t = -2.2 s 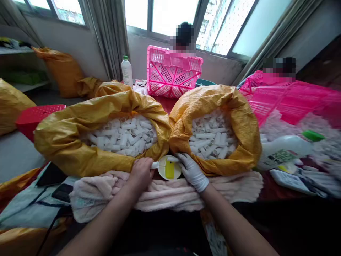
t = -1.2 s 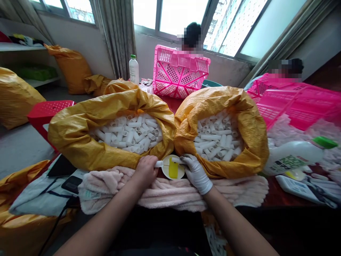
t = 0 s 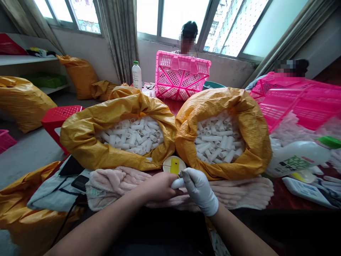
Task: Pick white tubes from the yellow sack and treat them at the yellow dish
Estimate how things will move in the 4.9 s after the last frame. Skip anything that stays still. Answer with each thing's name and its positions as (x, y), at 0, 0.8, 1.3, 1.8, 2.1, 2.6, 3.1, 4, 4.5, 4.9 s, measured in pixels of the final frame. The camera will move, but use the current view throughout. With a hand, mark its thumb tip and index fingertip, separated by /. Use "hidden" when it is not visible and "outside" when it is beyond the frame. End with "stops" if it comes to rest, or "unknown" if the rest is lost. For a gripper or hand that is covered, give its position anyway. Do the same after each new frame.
white plastic tube: hidden hidden (142, 137) (160, 163) (163, 162) (162, 160) (161, 161) (161, 160) (169, 162) (179, 167)
white plastic tube: hidden hidden hidden hidden (179, 163) (177, 158) (177, 161) (176, 164) (183, 162) (190, 166)
left hand: (183, 192)/(179, 190) (164, 184)/(176, 177) (139, 140)/(140, 137) (161, 165)/(159, 166) (162, 163)/(162, 164) (163, 163)/(159, 164) (163, 163)/(158, 164) (162, 162)/(159, 164) (169, 165)/(166, 167) (176, 170)/(172, 171)

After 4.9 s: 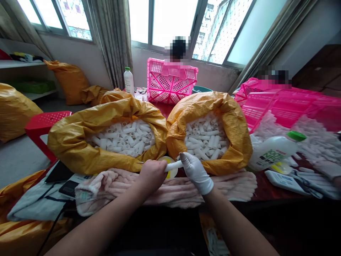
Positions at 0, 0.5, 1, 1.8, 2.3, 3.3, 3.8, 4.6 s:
white plastic tube: (170, 166) (169, 186) (173, 192) hidden hidden hidden hidden hidden
white plastic tube: (179, 164) (177, 184) (181, 189) hidden hidden hidden hidden hidden
white plastic tube: hidden hidden hidden hidden (145, 140) (152, 164) stops
white plastic tube: hidden hidden hidden hidden hidden (168, 162) (168, 163) (165, 171)
left hand: (167, 169)/(163, 170) (178, 197)/(171, 198) (181, 204)/(178, 204) (140, 149)/(143, 149) (144, 145)/(143, 144) (151, 165)/(150, 166) (150, 165)/(150, 165) (151, 163)/(151, 162)
right hand: (180, 154)/(178, 159) (177, 174)/(177, 182) (180, 178)/(180, 187) (248, 221)/(245, 217) (204, 154)/(205, 154) (174, 163)/(168, 160) (176, 166)/(170, 165) (174, 173)/(167, 171)

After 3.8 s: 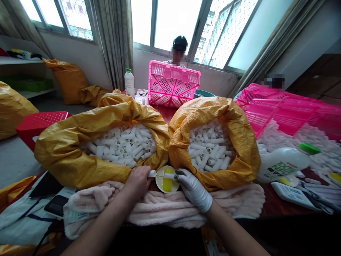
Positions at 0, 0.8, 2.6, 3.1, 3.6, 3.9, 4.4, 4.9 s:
white plastic tube: (170, 176) (167, 186) hidden hidden hidden hidden hidden hidden
white plastic tube: hidden hidden (146, 163) (152, 176) stops
white plastic tube: hidden hidden hidden hidden (198, 155) (172, 165) (169, 174) (169, 178)
left hand: (150, 176)/(150, 176) (152, 175)/(151, 173) (144, 168)/(143, 165) (149, 179)/(150, 178) (149, 178)/(149, 179) (149, 177)/(150, 178) stops
right hand: (179, 179)/(173, 178) (177, 188)/(170, 186) unknown

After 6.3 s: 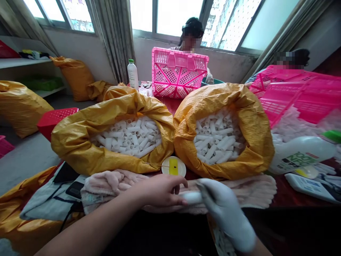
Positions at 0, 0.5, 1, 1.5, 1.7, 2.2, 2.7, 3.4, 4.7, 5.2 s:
white plastic tube: hidden (154, 146) (156, 161) (175, 182) (160, 164) (157, 163) (157, 163) (163, 168) (189, 208) hidden
white plastic tube: hidden hidden hidden (185, 176) (178, 159) (176, 164) (173, 170) (175, 167) (204, 208) hidden
left hand: (183, 199)/(184, 187) (150, 149)/(151, 147) (157, 163)/(160, 161) (183, 187)/(182, 187) (158, 168)/(161, 165) (154, 164)/(156, 164) (154, 164)/(155, 165) (165, 172)/(160, 172) (178, 196)/(182, 191) (137, 140)/(138, 143)
right hand: (201, 189)/(197, 188) (243, 204)/(238, 196) (202, 144)/(200, 143) (185, 180)/(179, 175) (180, 160)/(175, 157) (183, 165)/(175, 160) (184, 175)/(176, 170) (181, 168)/(179, 161) (209, 201)/(205, 199) (250, 199)/(244, 192)

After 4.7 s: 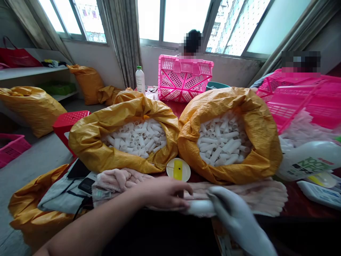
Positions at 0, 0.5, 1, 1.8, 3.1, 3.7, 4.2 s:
white plastic tube: hidden hidden (155, 141) (164, 166) (169, 169) (181, 197) hidden
white plastic tube: hidden hidden hidden (181, 164) (182, 166) (188, 195) hidden
left hand: (182, 195)/(187, 191) (143, 141)/(144, 144) (152, 145)/(152, 145) (161, 167)/(161, 168) (169, 172)/(169, 172) (189, 206)/(184, 205) (151, 146)/(150, 143)
right hand: (214, 201)/(210, 199) (257, 203)/(251, 196) (211, 153)/(212, 150) (188, 167)/(179, 162) (188, 166)/(187, 160) (186, 184)/(185, 191) unknown

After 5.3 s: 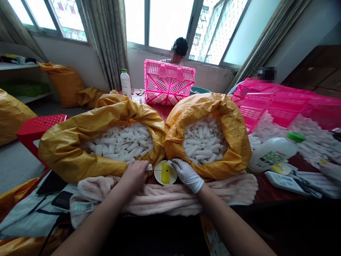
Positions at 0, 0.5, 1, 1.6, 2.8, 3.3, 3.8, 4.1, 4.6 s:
white plastic tube: (149, 167) (148, 166) (151, 169) (151, 169) (166, 189) hidden hidden hidden hidden
white plastic tube: (172, 164) (175, 165) (169, 166) (167, 174) (172, 187) hidden hidden hidden hidden
white plastic tube: hidden hidden hidden hidden hidden hidden (144, 147) (151, 168) (153, 167)
white plastic tube: hidden hidden hidden hidden hidden hidden hidden (178, 151) (168, 166)
right hand: (170, 163)/(168, 164) (179, 164)/(175, 159) (176, 169)/(168, 164) (176, 177)/(170, 174) (168, 177)/(170, 187) unknown

